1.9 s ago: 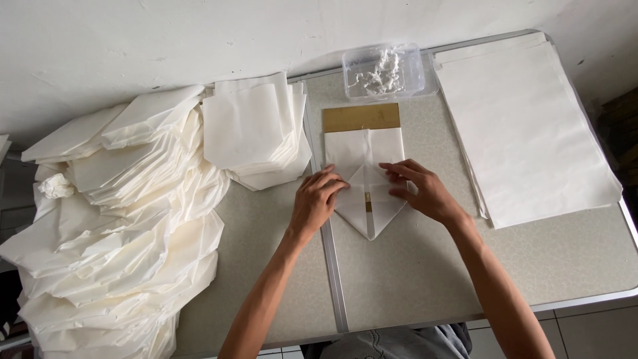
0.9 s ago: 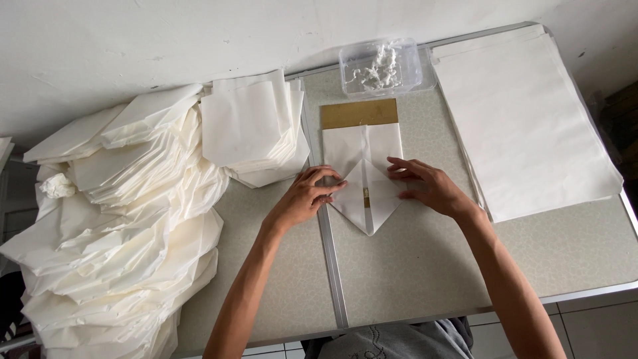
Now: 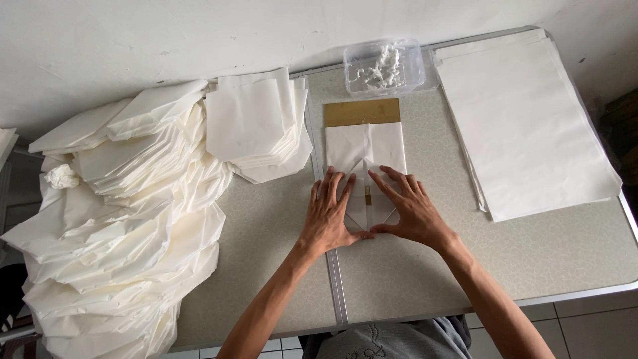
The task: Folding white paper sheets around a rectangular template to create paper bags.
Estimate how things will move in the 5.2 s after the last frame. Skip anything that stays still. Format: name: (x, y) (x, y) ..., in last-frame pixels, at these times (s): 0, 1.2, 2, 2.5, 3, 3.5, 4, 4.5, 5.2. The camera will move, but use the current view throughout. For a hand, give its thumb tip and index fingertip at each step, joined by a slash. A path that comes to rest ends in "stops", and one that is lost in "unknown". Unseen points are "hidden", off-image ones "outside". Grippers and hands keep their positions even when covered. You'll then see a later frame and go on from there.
left hand: (375, 241)/(353, 177) (368, 196)/(352, 181) (364, 200)/(344, 182) (375, 232)/(346, 180) (343, 196)/(346, 183) (350, 200)/(344, 183) (373, 225)/(346, 182) (361, 207)/(346, 184) (344, 194)/(341, 182)
right hand: (368, 234)/(371, 173) (375, 201)/(381, 152) (369, 199)/(379, 155) (369, 231)/(374, 164) (378, 203)/(382, 150) (379, 203)/(382, 152) (369, 231)/(372, 162) (367, 204)/(377, 150) (397, 196)/(388, 157)

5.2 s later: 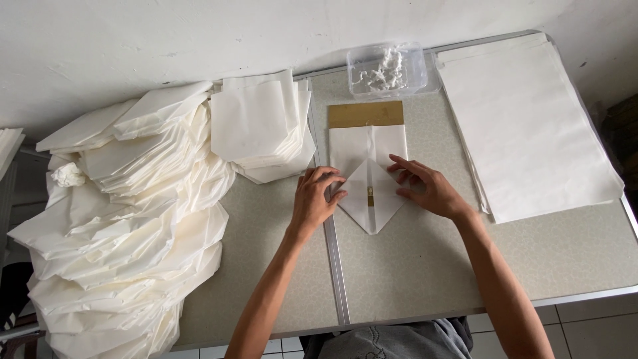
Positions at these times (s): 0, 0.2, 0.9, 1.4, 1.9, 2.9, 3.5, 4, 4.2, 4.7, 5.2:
left hand: (347, 193)/(344, 181) (360, 181)/(352, 178) (367, 183)/(367, 173) (368, 193)/(369, 186) (371, 191)/(363, 192) (386, 209)/(371, 194) (372, 199)/(369, 176) (376, 194)/(372, 191) (375, 204)/(373, 189) (373, 208)/(365, 196) (374, 211)/(364, 197)
right hand: (400, 195)/(391, 156) (393, 183)/(393, 157) (388, 181)/(382, 157) (395, 188)/(386, 160) (391, 198)/(381, 172) (382, 200)/(384, 153) (377, 199)/(383, 155) (376, 204)/(379, 156) (377, 209)/(377, 158) (370, 199)/(373, 161) (373, 198)/(374, 160)

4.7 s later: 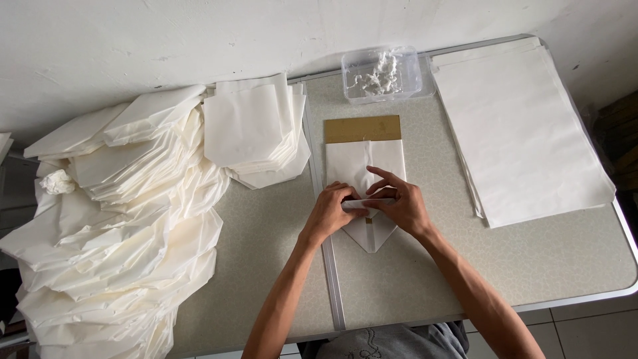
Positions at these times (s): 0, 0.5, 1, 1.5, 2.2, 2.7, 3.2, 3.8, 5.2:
left hand: (368, 215)/(360, 203) (369, 218)/(359, 204) (353, 195)/(363, 185) (372, 203)/(371, 197) (380, 211)/(372, 193) (382, 213)/(374, 189) (375, 218)/(373, 190) (375, 221)/(373, 188) (354, 199)/(369, 190)
right hand: (365, 207)/(368, 168) (368, 206)/(369, 167) (383, 203)/(375, 160) (381, 204)/(374, 161) (383, 201)/(376, 159) (374, 214)/(374, 165) (375, 206)/(374, 167) (368, 208)/(371, 172) (385, 200)/(371, 172)

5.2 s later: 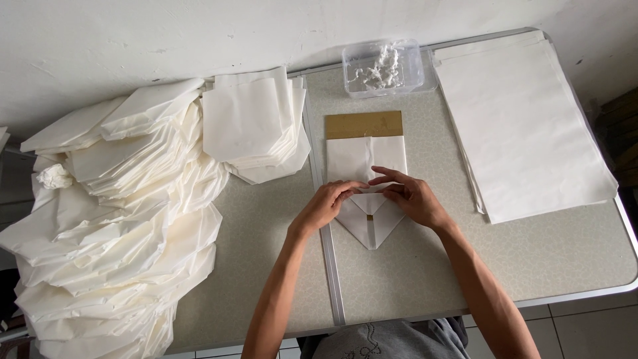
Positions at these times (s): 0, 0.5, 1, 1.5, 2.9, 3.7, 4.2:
left hand: (356, 194)/(371, 186) (342, 191)/(360, 170) (355, 196)/(366, 178) (355, 194)/(366, 185) (367, 194)/(368, 190) (368, 192)/(367, 190) (372, 197)/(373, 186)
right hand: (387, 196)/(373, 167) (388, 192)/(376, 166) (391, 191)/(375, 170) (385, 199)/(373, 172) (387, 112)/(394, 85) (363, 89)/(379, 60) (367, 92)/(379, 55)

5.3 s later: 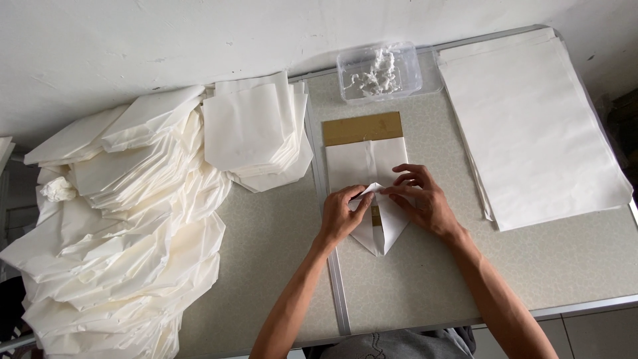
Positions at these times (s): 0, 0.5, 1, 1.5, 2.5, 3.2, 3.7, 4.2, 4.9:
left hand: (373, 193)/(371, 194) (375, 194)/(370, 194) (375, 193)/(371, 195) (374, 192)/(370, 196) (374, 193)/(372, 196) (371, 194)/(372, 198) (376, 202)/(370, 196) (373, 198)/(374, 197) (375, 207)/(370, 197)
right hand: (393, 196)/(384, 190) (390, 198)/(383, 191) (389, 199)/(382, 192) (390, 199)/(384, 192) (381, 199)/(386, 165) (380, 199)/(372, 167) (378, 186)/(373, 158) (383, 210)/(375, 170) (376, 189)/(371, 164)

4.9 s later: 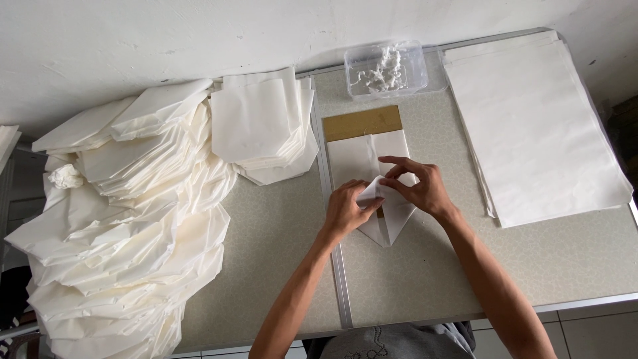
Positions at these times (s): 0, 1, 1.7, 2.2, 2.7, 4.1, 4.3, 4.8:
left hand: (380, 201)/(375, 191) (380, 201)/(375, 192) (377, 206)/(379, 190) (375, 201)/(377, 184) (377, 204)/(377, 187) (369, 205)/(368, 164) (372, 206)/(368, 166) (370, 198)/(372, 182)
right hand: (382, 183)/(379, 158) (380, 183)/(378, 159) (365, 194)/(365, 161) (375, 188)/(373, 166) (373, 192)/(374, 190) (372, 217)/(377, 201) (376, 190)/(381, 186) (393, 193)/(386, 159)

